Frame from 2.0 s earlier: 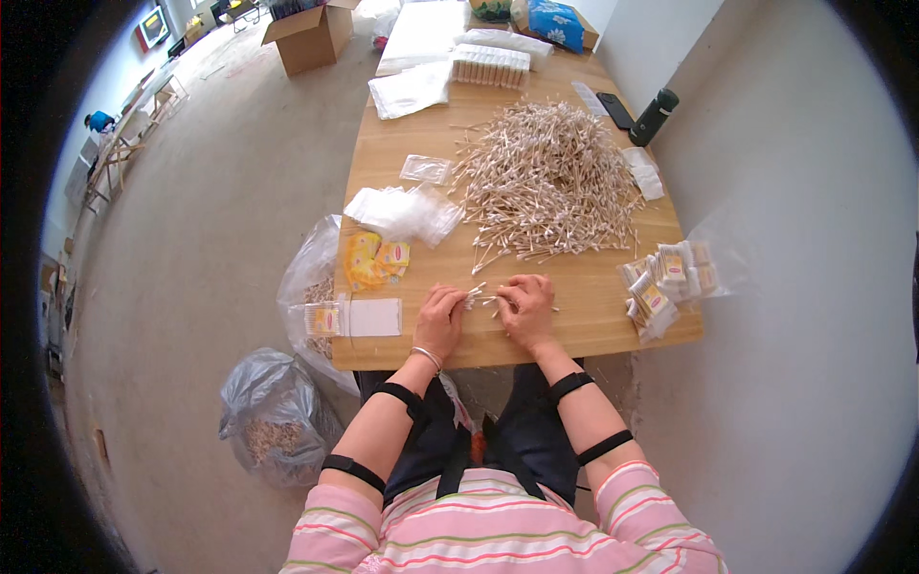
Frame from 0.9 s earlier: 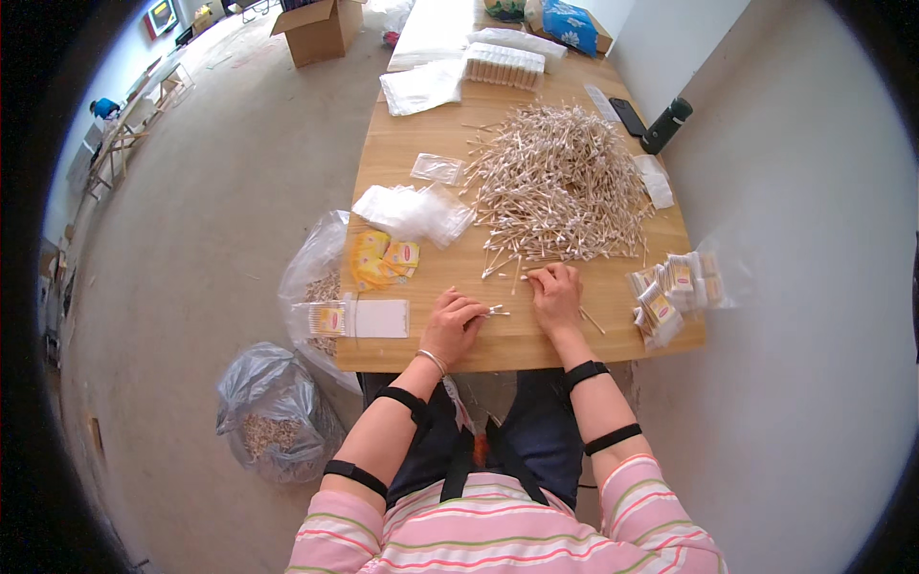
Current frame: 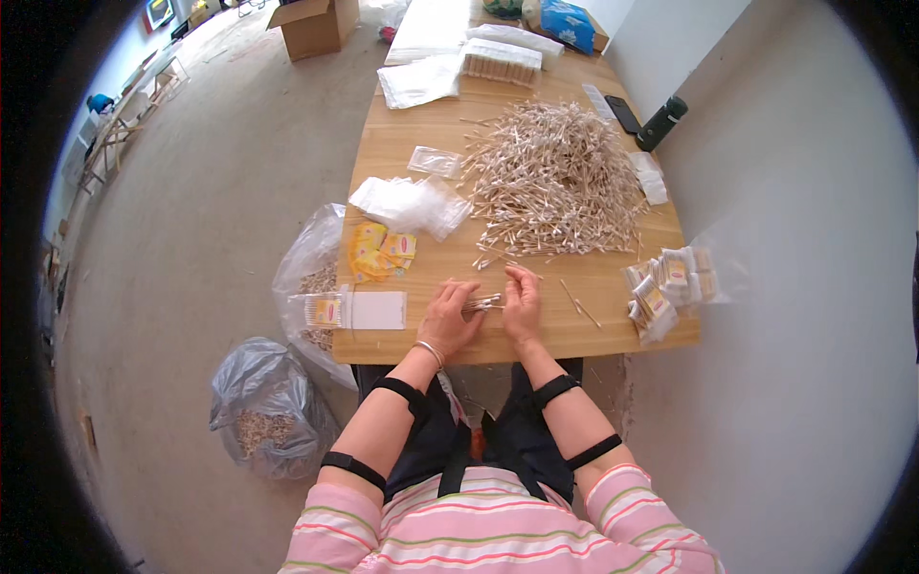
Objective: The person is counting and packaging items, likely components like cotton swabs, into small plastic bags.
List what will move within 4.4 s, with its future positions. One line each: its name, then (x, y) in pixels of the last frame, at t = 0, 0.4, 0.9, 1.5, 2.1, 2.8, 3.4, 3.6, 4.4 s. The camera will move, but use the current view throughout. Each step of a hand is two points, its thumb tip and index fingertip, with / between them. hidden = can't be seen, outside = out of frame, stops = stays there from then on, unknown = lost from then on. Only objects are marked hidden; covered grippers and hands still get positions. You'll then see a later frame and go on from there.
bunch of cotton swabs: (482, 303) (474, 304) (478, 302) (461, 292) (463, 303) (463, 301) (456, 303) (450, 302) (458, 304)
left hand: (478, 313)/(476, 281) (477, 324)/(468, 287) (494, 334)/(479, 282) (432, 308)/(425, 273) (430, 304)/(424, 274) (433, 303)/(426, 274) (432, 281)/(434, 263) (418, 281)/(422, 263) (425, 280)/(431, 263)
right hand: (509, 282)/(507, 268) (515, 286)/(513, 271) (509, 289)/(508, 275) (443, 318)/(463, 270) (450, 321)/(475, 271) (462, 316)/(474, 281) (478, 282)/(479, 263) (471, 283)/(469, 269) (480, 279)/(471, 269)

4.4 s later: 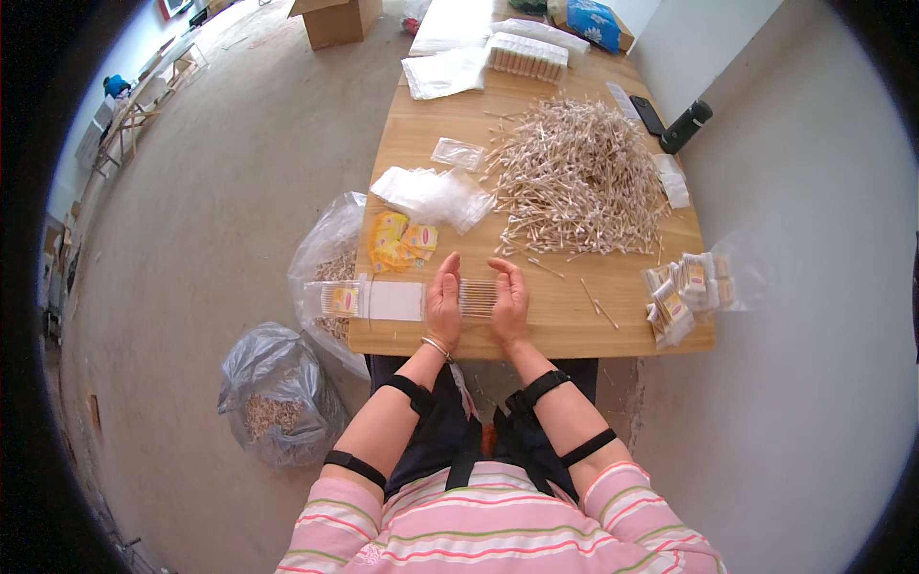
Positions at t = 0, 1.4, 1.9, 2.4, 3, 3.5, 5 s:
left hand: (446, 272)/(453, 255) (447, 270)/(456, 255) (467, 328)/(465, 303) (479, 344)/(474, 308) (480, 335)/(471, 302) (481, 326)/(471, 294) (469, 316)/(465, 283)
right hand: (501, 274)/(493, 263) (466, 324)/(492, 277) (465, 331)/(493, 275) (462, 330)/(492, 275) (476, 326)/(492, 275) (478, 327)/(493, 274) (466, 332)/(488, 282)

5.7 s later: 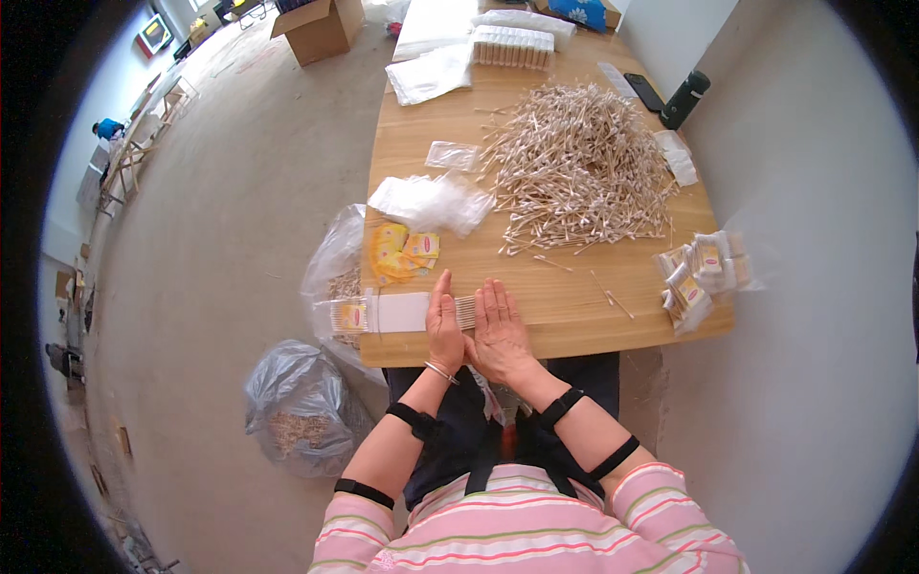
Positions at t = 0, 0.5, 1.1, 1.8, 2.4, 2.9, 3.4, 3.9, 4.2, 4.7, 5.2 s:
bunch of cotton swabs: (468, 311) (409, 310) (404, 313) (399, 312) (390, 312) (383, 313) (376, 311) (371, 314) (373, 314) hidden hidden
small clear bag with yellow label: (350, 316) (350, 316) (350, 316) (373, 314) (373, 316) (373, 315) (374, 314) (362, 316) stops
left hand: (453, 294)/(450, 273) (379, 292)/(388, 275) (374, 293)/(388, 279) (343, 295)/(339, 290) (347, 299)/(354, 305) (346, 298)/(354, 309) (343, 298)/(351, 304) (331, 297)/(349, 283) (333, 298)/(353, 286) (323, 296)/(344, 284) (334, 295)/(355, 283)
right hand: (462, 338)/(483, 289) (403, 334)/(420, 290) (401, 340)/(418, 294) (392, 341)/(410, 291) unknown

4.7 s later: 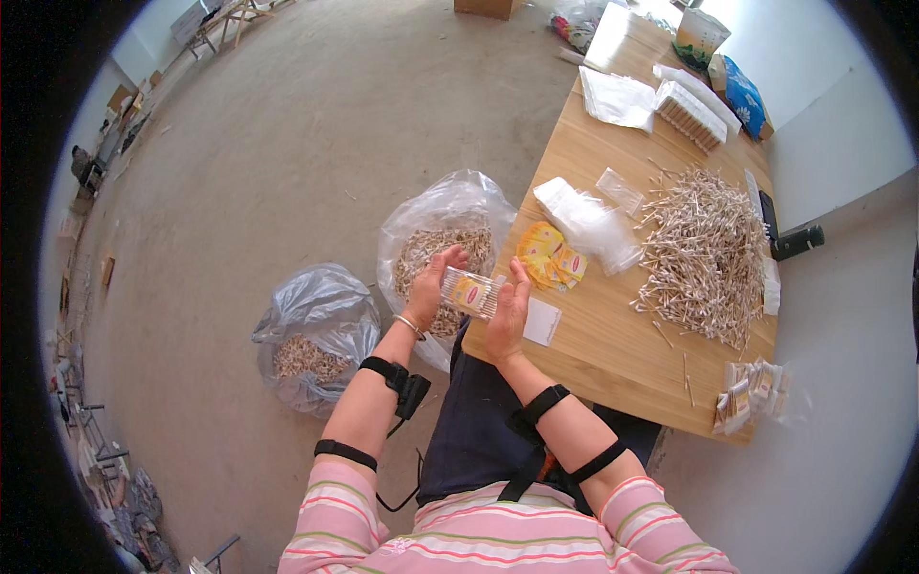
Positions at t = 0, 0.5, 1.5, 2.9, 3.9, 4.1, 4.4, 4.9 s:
left hand: (439, 252)/(460, 249) (454, 257)/(474, 254) (459, 264)/(472, 270) (464, 268)/(475, 274) (446, 255)/(473, 255) (449, 256)/(475, 256) (450, 259)/(472, 256) (459, 263)/(469, 256)
right hand: (506, 283)/(514, 261) (503, 283)/(511, 261) (513, 290)/(512, 277) (534, 299)/(527, 291) (504, 280)/(518, 255) (504, 278)/(515, 254) (507, 280)/(518, 259) (510, 299)/(516, 290)

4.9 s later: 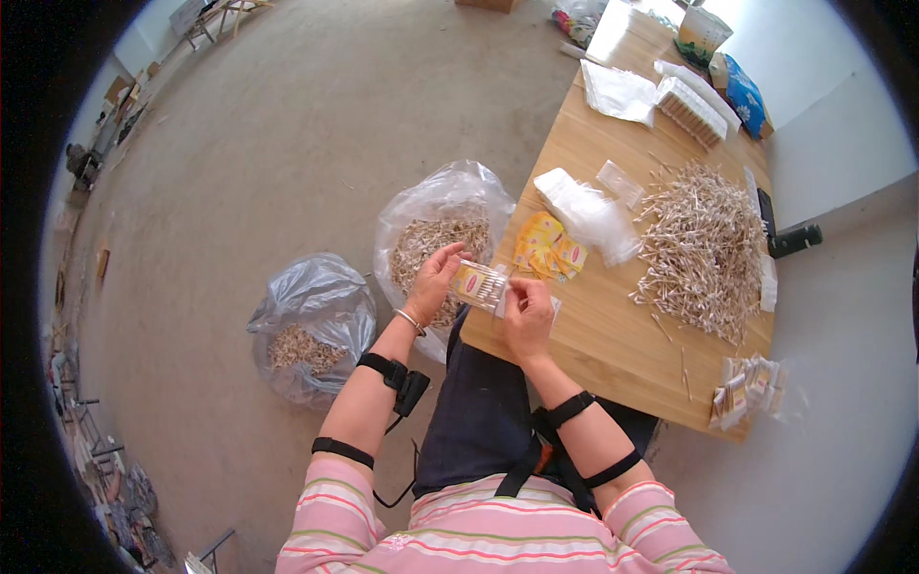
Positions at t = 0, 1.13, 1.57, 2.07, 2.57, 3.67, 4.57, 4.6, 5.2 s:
small clear bag with yellow label: (480, 286) (482, 286) (483, 286) (482, 285) (477, 284) (478, 282) (462, 277) stops
bunch of cotton swabs: hidden hidden hidden hidden hidden hidden (641, 291) (640, 291) (647, 330)
left hand: (456, 252)/(466, 246) (464, 257)/(466, 260) (466, 256)/(466, 260) (465, 256)/(464, 260) (437, 238)/(463, 238) (463, 255)/(458, 259) (597, 333)/(602, 320) (597, 334)/(601, 322) (599, 338)/(600, 332)
right hand: (508, 289)/(514, 280) (505, 310)/(504, 301) (522, 316)/(522, 307) (501, 307)/(500, 300) (510, 275)/(525, 255) (624, 331)/(648, 320) (630, 295)/(638, 282) (630, 294)/(638, 281) (637, 332)/(651, 324)

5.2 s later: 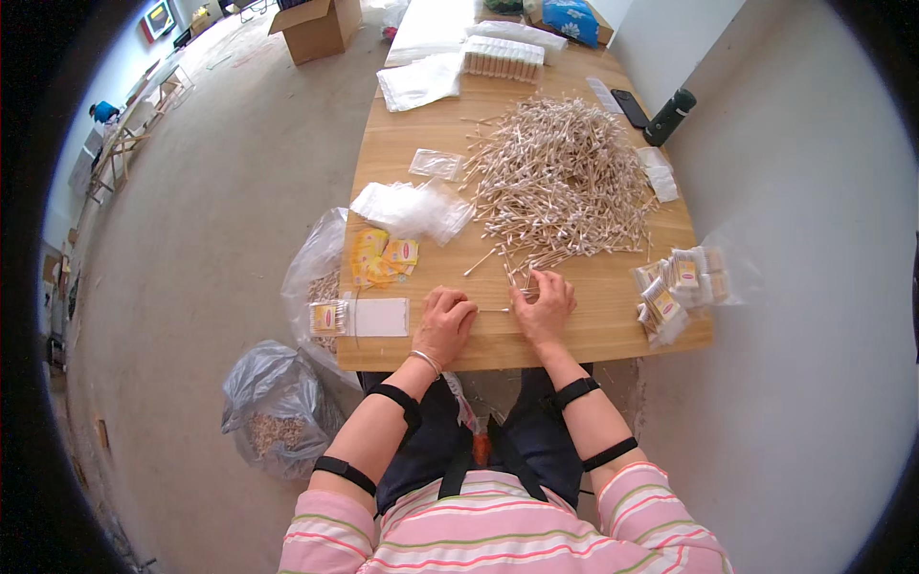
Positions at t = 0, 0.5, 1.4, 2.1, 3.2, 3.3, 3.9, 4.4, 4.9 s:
bunch of cotton swabs: (526, 284) (488, 291) (482, 297) (485, 307) (484, 309) (484, 311) (457, 312) (458, 316) (463, 310)
left hand: (474, 314)/(472, 309) (474, 311)/(458, 277) (474, 315)/(452, 270) (482, 320)/(481, 298) (482, 324)/(478, 293) (482, 326)/(479, 298) (455, 303)/(443, 273) (432, 289)/(430, 271) (427, 285)/(427, 270)
right hand: (516, 290)/(527, 276) (500, 299)/(497, 296) (496, 285)/(497, 283) (508, 284)/(509, 281) (548, 297)/(546, 286) (547, 291)/(544, 285) (466, 324)/(472, 288) (453, 344)/(472, 292) (466, 328)/(490, 273)

